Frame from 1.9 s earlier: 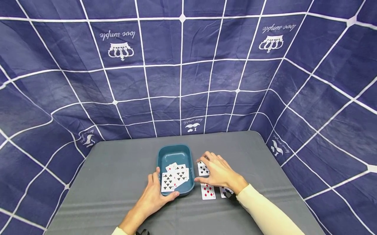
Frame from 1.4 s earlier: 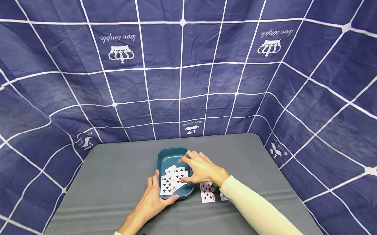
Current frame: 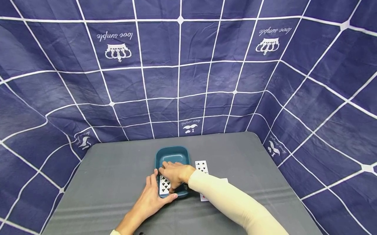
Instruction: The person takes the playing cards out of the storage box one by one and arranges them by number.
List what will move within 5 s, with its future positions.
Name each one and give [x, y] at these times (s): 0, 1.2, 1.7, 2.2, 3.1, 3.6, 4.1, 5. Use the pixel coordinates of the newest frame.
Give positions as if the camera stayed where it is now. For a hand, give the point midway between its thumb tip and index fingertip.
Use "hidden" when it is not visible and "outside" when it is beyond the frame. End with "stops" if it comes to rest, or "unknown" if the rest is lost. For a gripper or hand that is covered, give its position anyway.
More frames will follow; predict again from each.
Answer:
eight of clubs playing card: [165, 185] [168, 178] [175, 174] [180, 173] [193, 173] [199, 173] [211, 171] [230, 179]
right hand: [162, 187] [163, 182] [171, 178] [177, 178] [191, 177] [197, 176] [209, 176] [229, 184]

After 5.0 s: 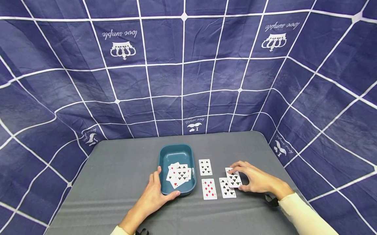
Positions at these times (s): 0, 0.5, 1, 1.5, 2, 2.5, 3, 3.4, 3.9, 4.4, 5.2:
eight of clubs playing card: [233, 178] [241, 183] [245, 185] stops
right hand: [233, 184] [240, 189] [243, 192] [245, 193] [245, 191] [235, 182] [212, 175] [194, 172] [176, 173] [174, 176] [175, 180]

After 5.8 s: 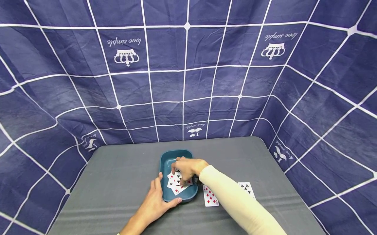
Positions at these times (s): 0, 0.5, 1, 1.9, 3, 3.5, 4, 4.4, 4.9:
seven of clubs playing card: [180, 178] [177, 173] [182, 170] [194, 167] [210, 166] [218, 166] [222, 169] stops
right hand: [175, 183] [172, 178] [175, 174] [189, 171] [206, 170] [214, 171] [219, 174] stops

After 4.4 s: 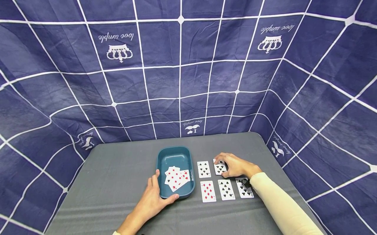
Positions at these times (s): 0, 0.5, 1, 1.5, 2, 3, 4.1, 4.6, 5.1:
right hand: [217, 172] [217, 172] [216, 170] [207, 165] [192, 165] [166, 177] [167, 181] [167, 178] [168, 174]

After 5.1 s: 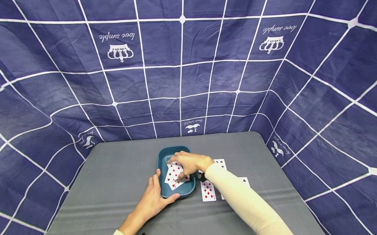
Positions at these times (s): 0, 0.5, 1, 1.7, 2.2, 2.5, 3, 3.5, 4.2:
six of diamonds playing card: [176, 170] [177, 165] [182, 157] [192, 150] [195, 147] [198, 148] [200, 150] stops
right hand: [169, 173] [173, 169] [178, 161] [188, 154] [191, 151] [194, 151] [196, 153] stops

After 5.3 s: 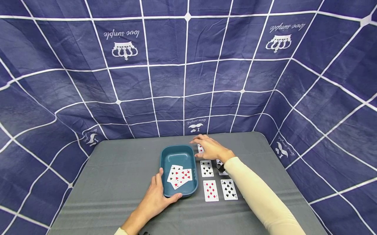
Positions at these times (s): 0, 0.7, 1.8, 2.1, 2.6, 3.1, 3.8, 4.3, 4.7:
seven of hearts playing card: [183, 175] [183, 175] [182, 176] [181, 175] [178, 171] [179, 165] [184, 158] [190, 156] [194, 157]
right hand: [190, 151] [174, 165] [175, 181] [174, 181] [171, 175] [172, 168] [176, 161] [183, 158] [189, 160]

